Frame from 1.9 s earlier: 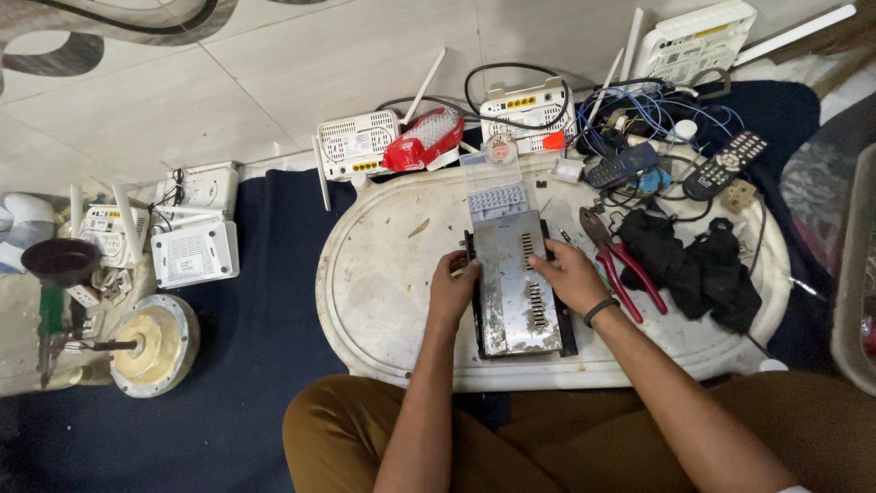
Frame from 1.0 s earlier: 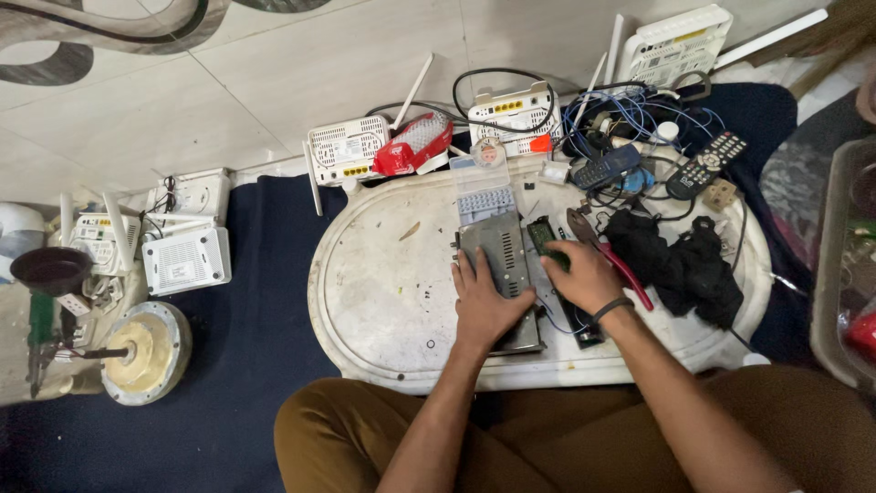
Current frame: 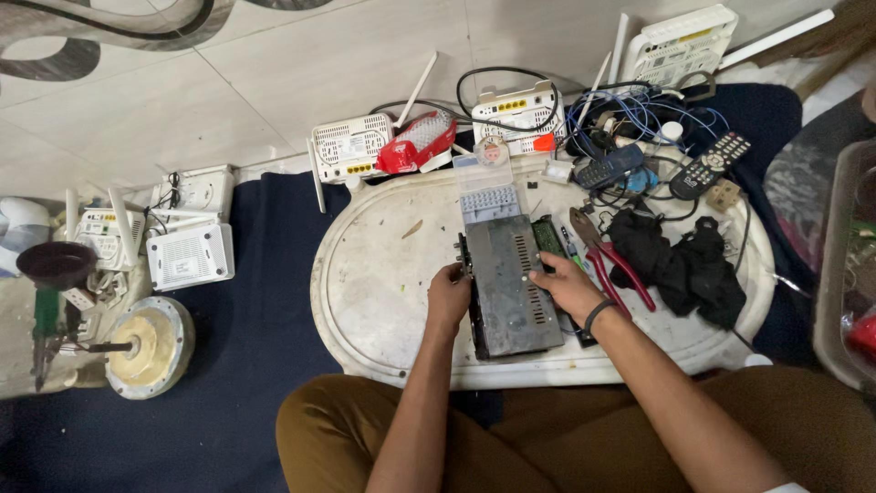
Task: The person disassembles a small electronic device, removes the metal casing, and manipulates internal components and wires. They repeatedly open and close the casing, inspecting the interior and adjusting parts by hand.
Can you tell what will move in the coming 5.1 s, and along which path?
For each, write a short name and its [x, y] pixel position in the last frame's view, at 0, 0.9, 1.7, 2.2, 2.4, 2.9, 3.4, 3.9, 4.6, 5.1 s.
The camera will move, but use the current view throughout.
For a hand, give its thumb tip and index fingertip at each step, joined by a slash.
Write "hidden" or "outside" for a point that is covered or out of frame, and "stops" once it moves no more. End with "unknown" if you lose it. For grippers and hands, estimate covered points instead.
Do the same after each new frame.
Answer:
left hand: [467, 278]/[461, 267] [464, 268]/[474, 266] [466, 269]/[477, 270] [465, 267]/[477, 269] [464, 268]/[477, 269] [468, 265]/[475, 260] [465, 262]/[473, 266] [462, 258]/[469, 269] [460, 253]/[467, 268] [451, 251]/[453, 270]
right hand: [530, 274]/[538, 254] [537, 271]/[543, 254] [537, 273]/[538, 258] [536, 274]/[539, 258] [535, 273]/[539, 256] [539, 272]/[542, 255] [533, 271]/[535, 254] [533, 269]/[527, 257] [534, 265]/[538, 237] [520, 332]/[502, 279]

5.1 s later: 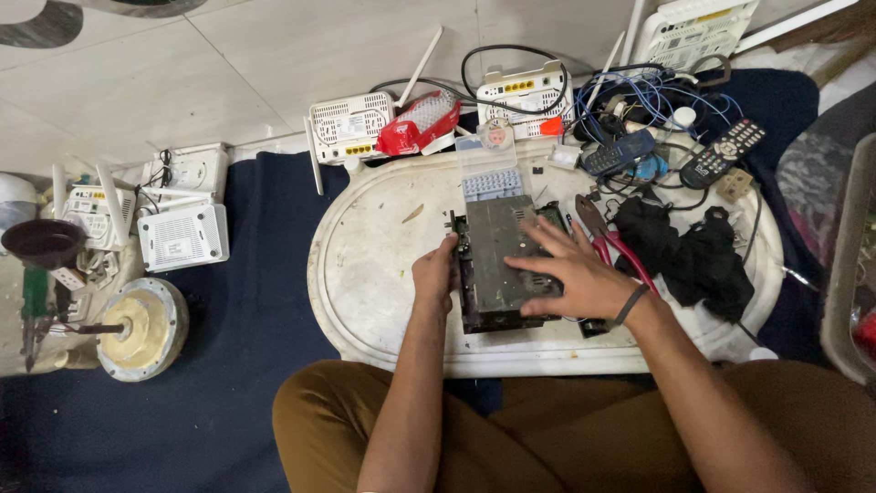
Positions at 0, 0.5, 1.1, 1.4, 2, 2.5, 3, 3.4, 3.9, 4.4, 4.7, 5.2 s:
grey vented metal cover: [512, 260] [505, 246] [513, 232] [510, 232] [513, 236] [515, 237] [541, 205] [528, 215] [536, 207] [516, 214] [507, 219] [501, 222]
device chassis with circuit boards: [467, 271] [463, 272] [470, 256] [468, 252] [467, 255] [468, 252] [473, 246] [461, 238] [464, 237] [458, 237] [461, 236] [459, 220]
left hand: [453, 236]/[454, 255] [448, 232]/[454, 252] [466, 238]/[491, 241] [462, 239]/[486, 241] [457, 234]/[477, 236] [460, 233]/[480, 238] [442, 230]/[463, 233] [430, 226]/[453, 225] [428, 227]/[449, 224] [437, 224]/[457, 223] [455, 222]/[484, 224] [470, 227]/[483, 216]
right hand: [524, 320]/[506, 265] [505, 332]/[476, 273] [509, 317]/[485, 256] [504, 324]/[473, 264] [548, 306]/[501, 261] [547, 301]/[508, 258] [557, 283]/[527, 243] [559, 289]/[525, 255] [563, 283]/[531, 253] [551, 288]/[511, 270] [542, 292]/[504, 281] [529, 316]/[497, 271]

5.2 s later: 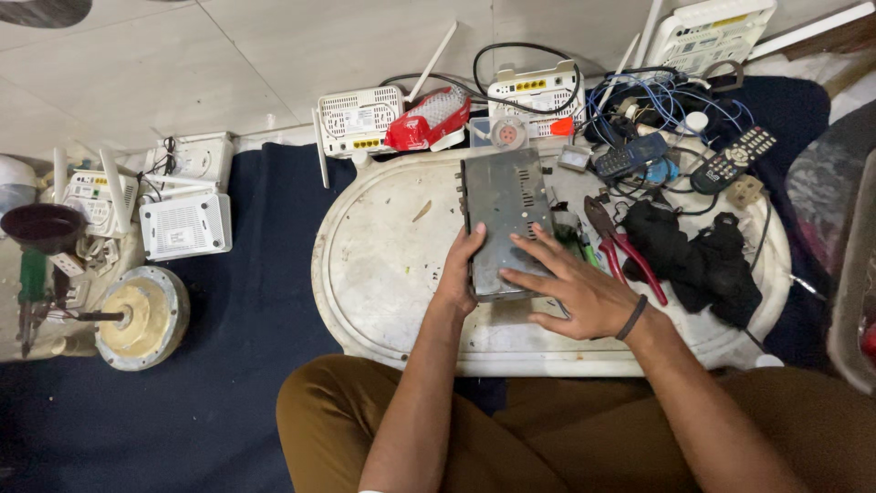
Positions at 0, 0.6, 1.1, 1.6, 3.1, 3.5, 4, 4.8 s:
grey vented metal cover: [509, 222] [537, 243] [535, 243] [532, 243] [523, 236] stops
device chassis with circuit boards: [467, 219] [490, 236] [487, 242] [480, 242] hidden hidden hidden hidden
left hand: [478, 226]/[491, 215] [515, 264]/[515, 220] [506, 278]/[505, 235] [496, 259]/[499, 215] [490, 248]/[486, 214] [491, 253]/[482, 201] [471, 238]/[479, 202] [523, 243]/[478, 190]
right hand: [535, 317]/[505, 271] [560, 233]/[577, 198] [566, 237]/[586, 205] [553, 244]/[592, 192] [537, 246]/[576, 190] [542, 246]/[575, 185] [547, 242]/[569, 183] [542, 237]/[575, 179]

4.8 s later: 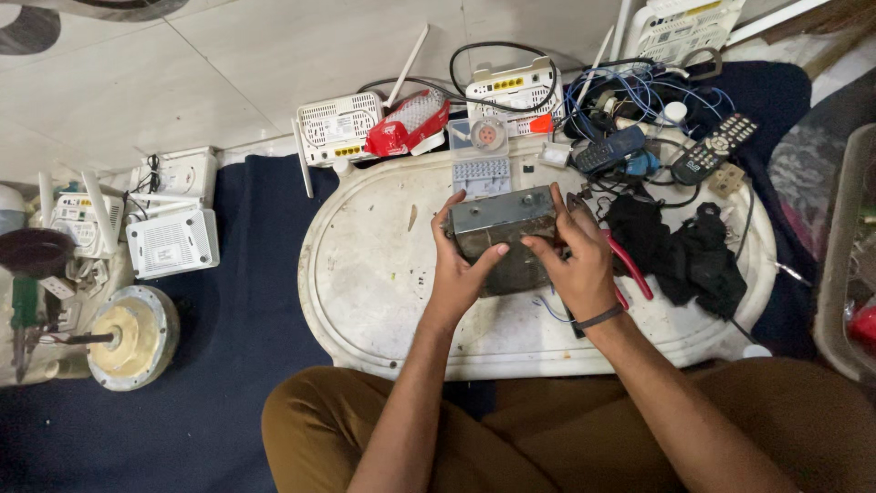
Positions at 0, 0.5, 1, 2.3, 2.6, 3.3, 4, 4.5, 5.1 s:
grey vented metal cover: [505, 238] [521, 240] [518, 238] [489, 260] [486, 289] [482, 246] [478, 205] [476, 214] [480, 213]
device chassis with circuit boards: hidden hidden hidden [486, 237] [496, 235] [495, 238] [494, 272] stops
left hand: [506, 248]/[459, 196] [476, 244]/[472, 202] [467, 240]/[463, 202] [404, 234]/[432, 225] [446, 231]/[471, 234] [480, 252]/[477, 229] [443, 230]/[460, 230] [440, 242]/[429, 209] [437, 231]/[448, 217]
right hand: [525, 241]/[553, 182] [542, 226]/[560, 181] [547, 227]/[555, 196] [536, 270]/[529, 248] [532, 275]/[511, 264] [541, 240]/[536, 235] [519, 266]/[528, 259] [516, 265]/[519, 259] [520, 265]/[521, 257]

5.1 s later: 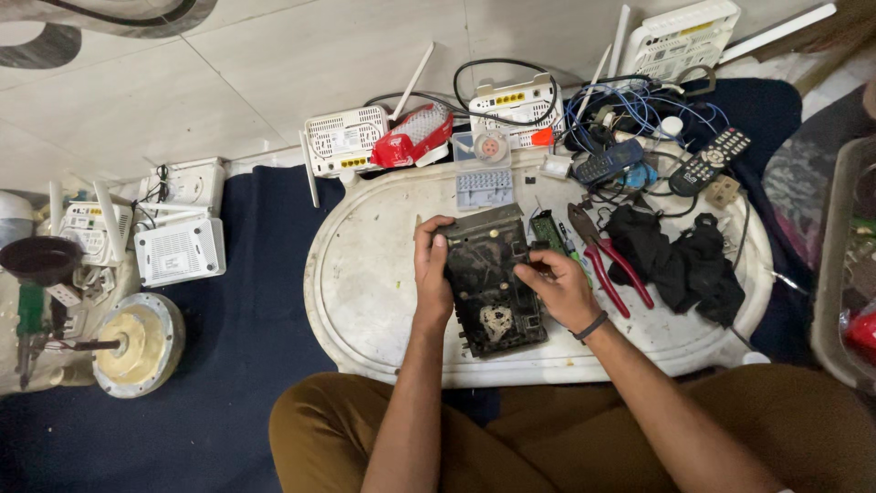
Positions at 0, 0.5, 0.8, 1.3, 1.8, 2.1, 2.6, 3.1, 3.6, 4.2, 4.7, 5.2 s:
grey vented metal cover: [482, 219] [482, 219] [483, 220] [485, 218] [484, 218] [482, 218] [482, 218] [483, 216] [491, 216] [488, 214] [463, 207] [496, 228]
device chassis with circuit boards: [493, 283] [492, 285] [493, 285] [490, 287] [489, 288] [489, 287] [491, 287] [494, 286] [512, 278] [514, 274] [499, 261] [491, 246]
left hand: [440, 236]/[450, 223] [436, 234]/[450, 223] [439, 233]/[451, 223] [440, 228]/[452, 220] [440, 230]/[453, 215] [441, 233]/[453, 221] [440, 230]/[452, 221] [441, 226]/[454, 216] [473, 251]/[466, 224] [472, 250]/[461, 227] [445, 242]/[434, 219] [435, 257]/[431, 231]
right hand: [520, 271]/[521, 263] [517, 276]/[515, 272] [517, 278]/[515, 274] [517, 282]/[515, 276] [516, 281]/[517, 277] [518, 274]/[519, 276] [515, 270]/[519, 273] [522, 264]/[523, 263] [538, 251]/[535, 250] [544, 243]/[554, 233] [531, 267]/[535, 251] [534, 263]/[538, 246]

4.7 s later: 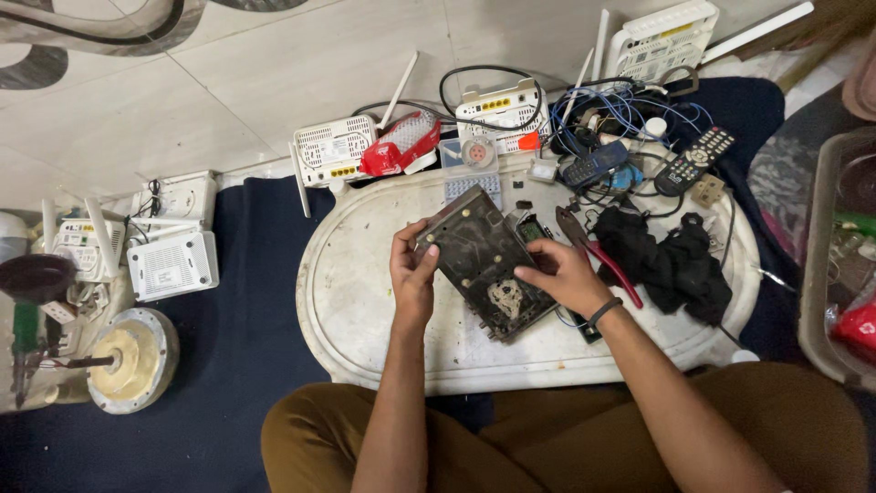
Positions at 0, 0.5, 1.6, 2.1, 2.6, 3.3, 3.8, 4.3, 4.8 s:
grey vented metal cover: [452, 214] [484, 234] [501, 257] stops
device chassis with circuit boards: [489, 266] [480, 251] [496, 291] [497, 280] [499, 280] [502, 283] [506, 283] [504, 289] [501, 288]
black front panel with green circuit board: [550, 266] [550, 266] [550, 266] [550, 266] [550, 266] [550, 266] [562, 285] [563, 283] [571, 285]
left hand: [435, 249]/[423, 226] [425, 264]/[420, 238] [484, 296]/[460, 258] [478, 286]/[454, 254] [477, 286]/[455, 254] [482, 297]/[456, 256] [483, 298]/[457, 254] [491, 301]/[456, 255] [490, 293]/[451, 255]
right hand: [520, 270]/[524, 254] [523, 266]/[526, 250] [518, 288]/[507, 287] [525, 276]/[518, 269] [541, 267]/[544, 260] [545, 270]/[549, 261] [558, 272]/[564, 253] [555, 285]/[586, 250] [561, 288]/[595, 281]

